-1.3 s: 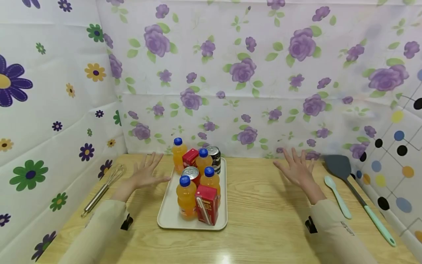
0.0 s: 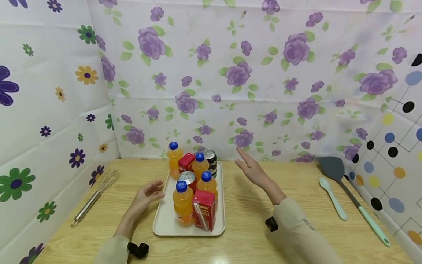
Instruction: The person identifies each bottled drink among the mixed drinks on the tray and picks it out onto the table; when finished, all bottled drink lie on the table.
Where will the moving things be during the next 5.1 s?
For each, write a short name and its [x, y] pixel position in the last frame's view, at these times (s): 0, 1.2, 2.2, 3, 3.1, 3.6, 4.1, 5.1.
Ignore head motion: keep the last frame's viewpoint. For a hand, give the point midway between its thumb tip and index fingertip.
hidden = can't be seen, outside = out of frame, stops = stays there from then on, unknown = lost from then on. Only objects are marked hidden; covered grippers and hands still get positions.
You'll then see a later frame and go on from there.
orange drink bottle with blue cap: [200, 166] [200, 166] [201, 169] [207, 163] [208, 161] [218, 157] [236, 150] [289, 157]
right hand: [234, 152] [194, 156] [195, 161] [201, 152] [202, 149] [214, 138] [235, 129] [286, 136]

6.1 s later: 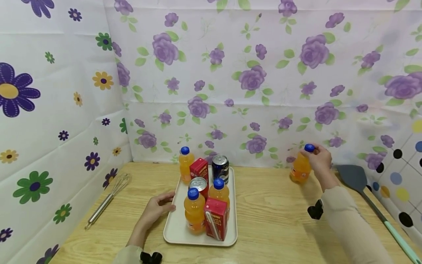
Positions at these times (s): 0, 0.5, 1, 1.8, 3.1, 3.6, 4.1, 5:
right hand: [300, 146] [301, 146] [299, 147] [303, 143] [263, 147] [243, 159] [221, 174] [211, 184]

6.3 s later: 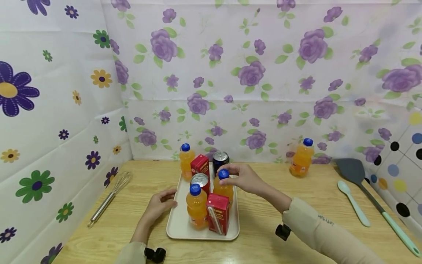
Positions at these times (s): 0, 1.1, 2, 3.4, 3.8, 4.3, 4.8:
orange drink bottle with blue cap: [224, 188] [266, 165] [280, 157] [277, 160] stops
right hand: [216, 176] [261, 144] [276, 137] [273, 143] [272, 139] [264, 136] [240, 140]

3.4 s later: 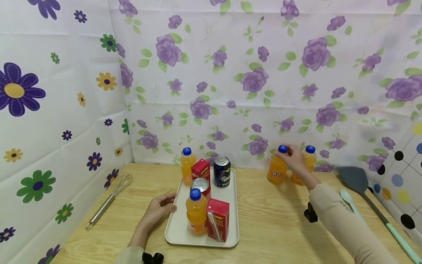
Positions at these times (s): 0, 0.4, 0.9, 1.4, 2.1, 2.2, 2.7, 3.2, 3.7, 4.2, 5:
orange drink bottle with blue cap: [187, 166] [187, 166] [187, 166] [187, 166] [187, 166] [187, 166] [187, 166] [187, 166] [188, 166] [189, 165] [215, 128]
right hand: [274, 148] [274, 145] [266, 141] [241, 145] [211, 143] [206, 143] [189, 138] [184, 147] [182, 152] [184, 150] [216, 110]

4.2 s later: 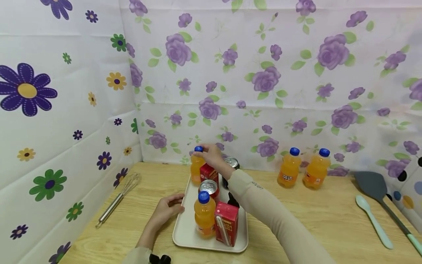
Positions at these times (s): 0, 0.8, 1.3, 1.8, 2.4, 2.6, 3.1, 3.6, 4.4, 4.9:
orange drink bottle with blue cap: [197, 166] [224, 128] [252, 122] [271, 134] [289, 153] [295, 163] [310, 174] [326, 190] [335, 190] [335, 190]
right hand: [192, 150] [226, 110] [252, 97] [267, 107] [284, 126] [290, 134] [306, 147] [323, 162] [332, 164] [331, 164]

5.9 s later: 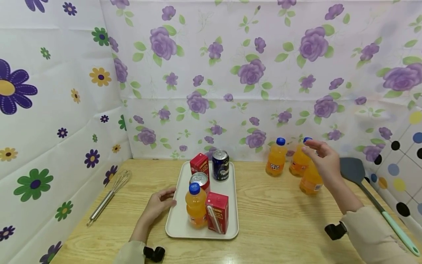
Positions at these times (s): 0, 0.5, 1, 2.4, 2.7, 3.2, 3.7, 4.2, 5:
orange drink bottle with blue cap: [196, 206] [196, 206] [196, 206] [196, 206] [196, 207] [196, 207] [197, 207] [196, 207] [196, 190]
right hand: [299, 144] [272, 151] [249, 157] [189, 188] [187, 189] [187, 191] [187, 191] [188, 191] [191, 172]

